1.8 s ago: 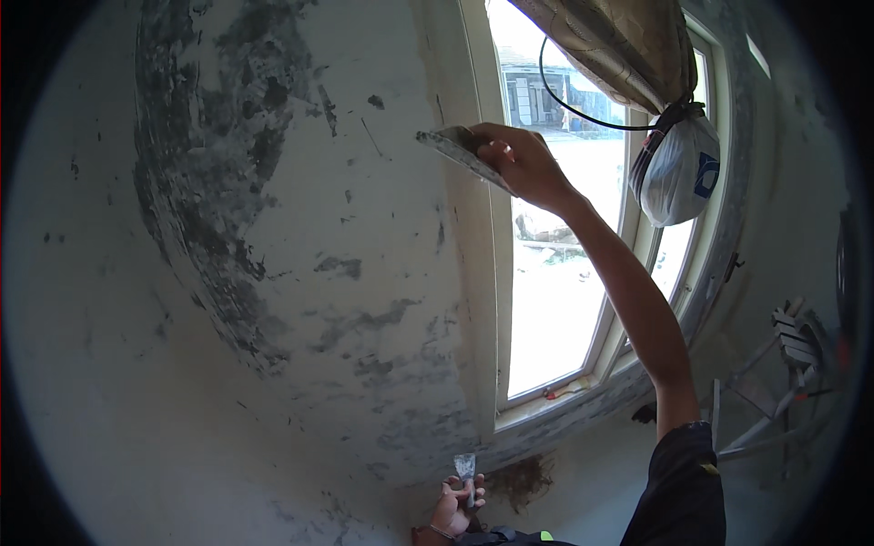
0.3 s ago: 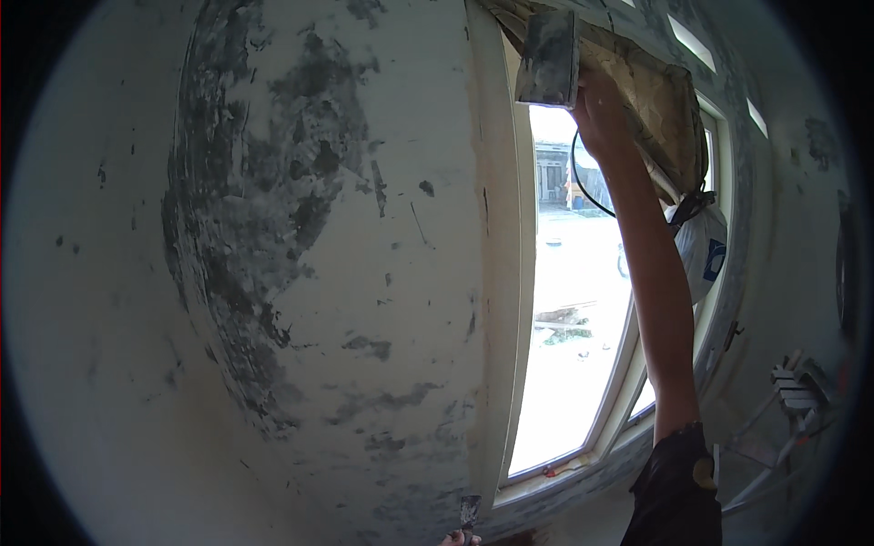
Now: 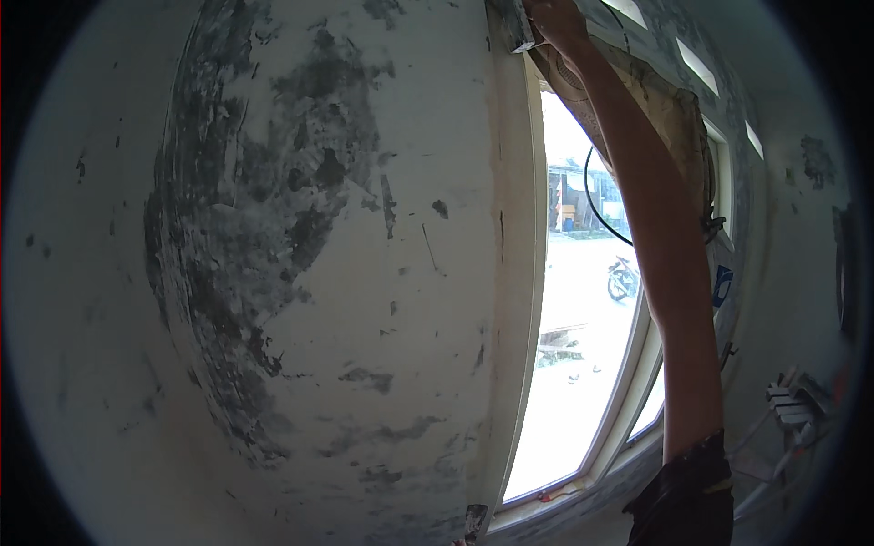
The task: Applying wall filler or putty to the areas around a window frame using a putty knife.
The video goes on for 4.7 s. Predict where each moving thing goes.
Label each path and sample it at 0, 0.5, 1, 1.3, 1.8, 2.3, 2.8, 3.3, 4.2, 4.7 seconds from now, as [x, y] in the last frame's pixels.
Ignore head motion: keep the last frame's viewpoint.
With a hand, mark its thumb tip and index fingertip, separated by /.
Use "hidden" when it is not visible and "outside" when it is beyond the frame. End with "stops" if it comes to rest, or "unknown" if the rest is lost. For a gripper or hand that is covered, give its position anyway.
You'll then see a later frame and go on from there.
rectangular metal plastering trowel: [513, 23] [505, 24] [495, 1] [494, 1] outside outside [468, 8] [462, 140] outside outside
small putty knife: [474, 521] [470, 504] [484, 503] [477, 502] [477, 496] [486, 500] [487, 501] [524, 533] [497, 504] [490, 492]
left hand: [463, 543]/outside [462, 523]/[468, 536] [473, 527]/[478, 525] [469, 533]/[473, 528] [468, 518]/[471, 526] [474, 527]/[478, 527] [478, 525]/[480, 520] outside [484, 536]/[483, 538] [478, 518]/[482, 525]
right hand: outside/[522, 6] outside/[515, 1] outside outside outside outside outside [492, 123]/[484, 110] outside outside

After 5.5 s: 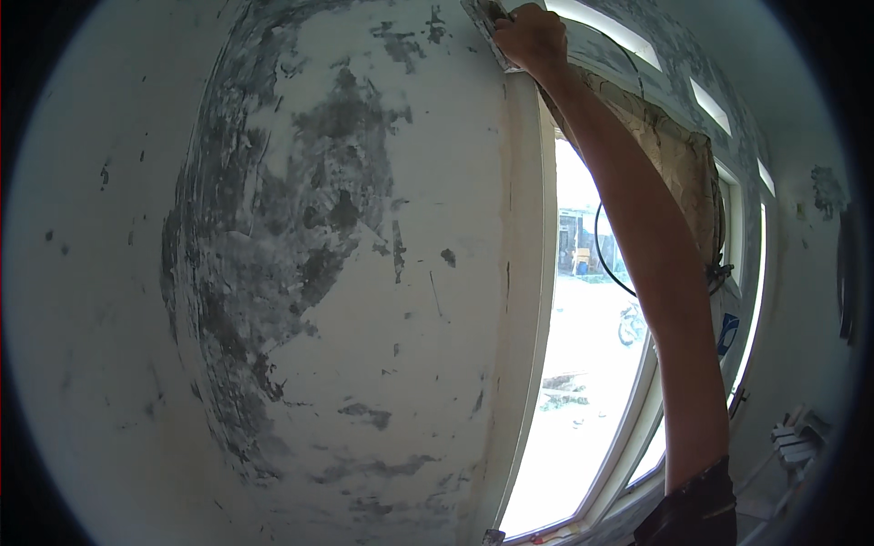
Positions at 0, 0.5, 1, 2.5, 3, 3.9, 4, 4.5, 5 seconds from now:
rectangular metal plastering trowel: [488, 30] [515, 30] [476, 40] [494, 48] [519, 63] [476, 250] [476, 308] [536, 52] [530, 39]
small putty knife: [493, 538] [500, 537] [497, 540] outside outside outside outside outside [511, 505]
left hand: outside outside outside outside outside outside outside outside [502, 530]/[492, 540]
right hand: [508, 21]/[518, 22] [520, 3]/[514, 2] [490, 29]/[495, 35] [499, 29]/[496, 32] [510, 31]/[508, 33] [497, 238]/[491, 232] [494, 288]/[490, 283] [557, 26]/[550, 27] [540, 19]/[530, 30]

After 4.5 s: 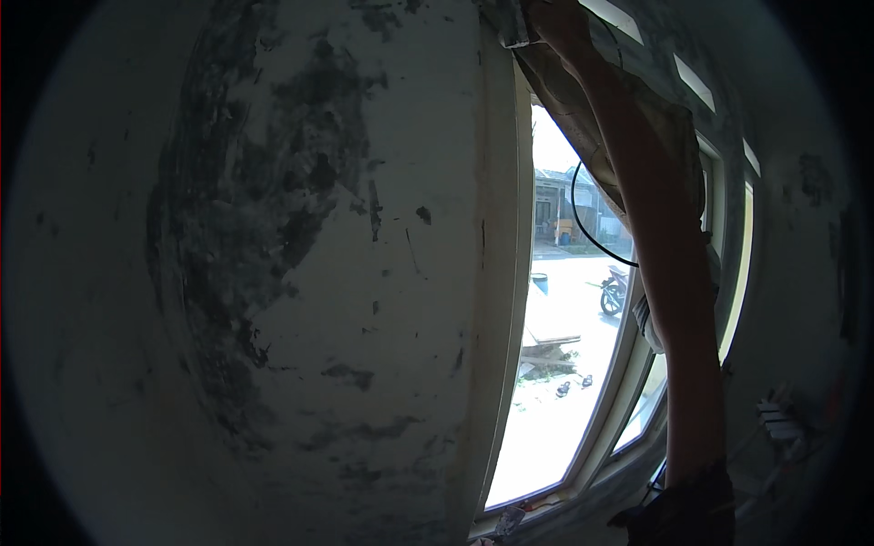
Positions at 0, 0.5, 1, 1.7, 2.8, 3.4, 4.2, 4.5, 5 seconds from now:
rectangular metal plastering trowel: [509, 22] [504, 10] [494, 4] outside [488, 7] outside [490, 3] outside [479, 8]
small putty knife: [507, 526] [496, 465] [517, 462] [524, 465] [514, 486] [505, 478] hidden hidden [545, 479]
left hand: outside [489, 491]/[480, 501] [513, 498]/[503, 508] [518, 490]/[507, 501] [509, 516]/[499, 523] [497, 505]/[489, 514] unknown
right hand: outside outside/[504, 2] outside outside [494, 3]/[506, 1] outside outside outside outside

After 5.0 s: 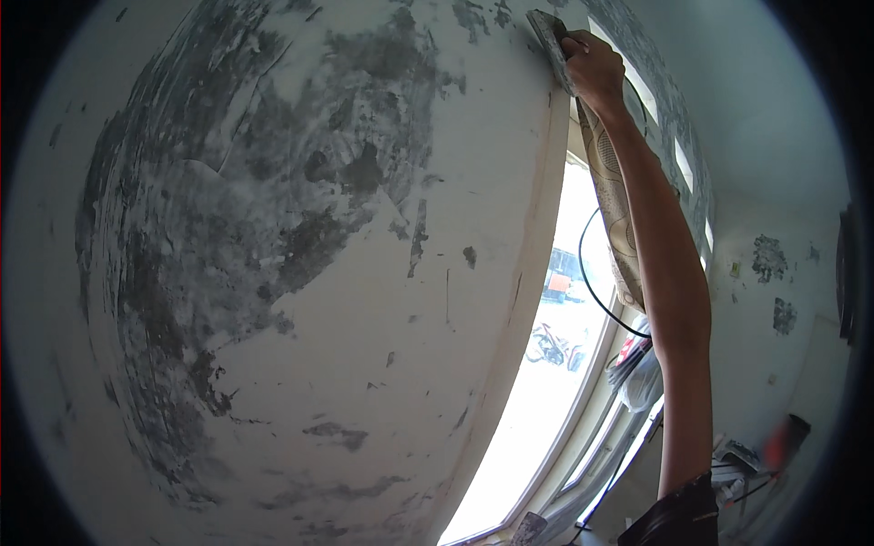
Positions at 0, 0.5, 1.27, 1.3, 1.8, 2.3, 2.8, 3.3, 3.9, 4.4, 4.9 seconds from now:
rectangular metal plastering trowel: [552, 48] [630, 73] [545, 45] [541, 45] [590, 63] [543, 43] [555, 39] [573, 52] [567, 44] [556, 37] [553, 41]
small putty knife: [529, 530] outside outside outside outside outside [494, 535] [520, 545] [513, 523] hidden hidden
right hand: [567, 42]/[567, 36] [647, 82]/[631, 67] [560, 41]/[562, 38] [557, 42]/[561, 39] [603, 60]/[598, 56] [557, 42]/[561, 39] [568, 34]/[568, 27] [590, 48]/[590, 41] [583, 47]/[584, 37] [577, 37]/[575, 26] [571, 33]/[566, 22]

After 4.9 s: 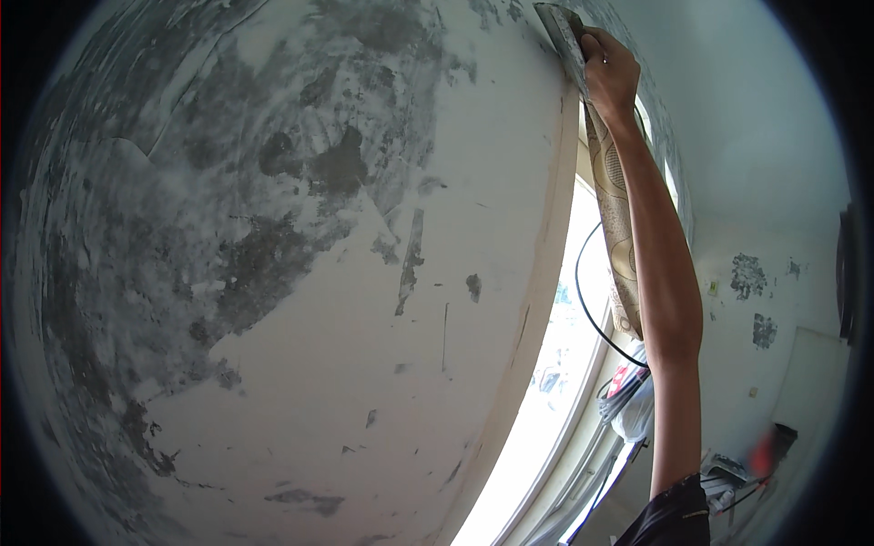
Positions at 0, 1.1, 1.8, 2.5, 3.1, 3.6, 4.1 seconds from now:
rectangular metal plastering trowel: [564, 46] [748, 445] outside [705, 481] [694, 367] [688, 323] [677, 259]
small putty knife: hidden outside outside [639, 521] [622, 489] [597, 487] [571, 484]
left hand: outside outside outside [650, 527]/[647, 531] [632, 495]/[633, 499] [618, 494]/[620, 500] [589, 494]/[589, 498]
right hand: [586, 39]/[580, 28] [760, 452]/[750, 441] outside [717, 476]/[707, 474] [695, 375]/[692, 369] [692, 325]/[690, 319] [684, 257]/[686, 254]

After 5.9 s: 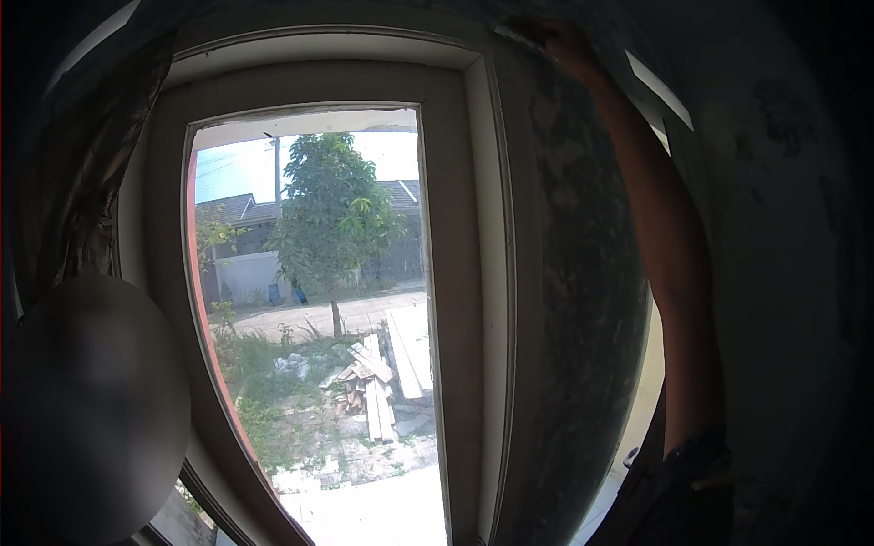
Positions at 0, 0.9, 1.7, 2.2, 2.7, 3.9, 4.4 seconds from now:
rectangular metal plastering trowel: [524, 37] [535, 70] [536, 71] [541, 94] [541, 68] [585, 229] outside
small putty knife: hidden hidden hidden hidden outside outside [470, 543]
right hand: [550, 47]/[524, 23] [553, 66]/[543, 48] [555, 70]/[536, 51] [565, 85]/[545, 66] [563, 64]/[545, 44] [609, 225]/[585, 217] outside

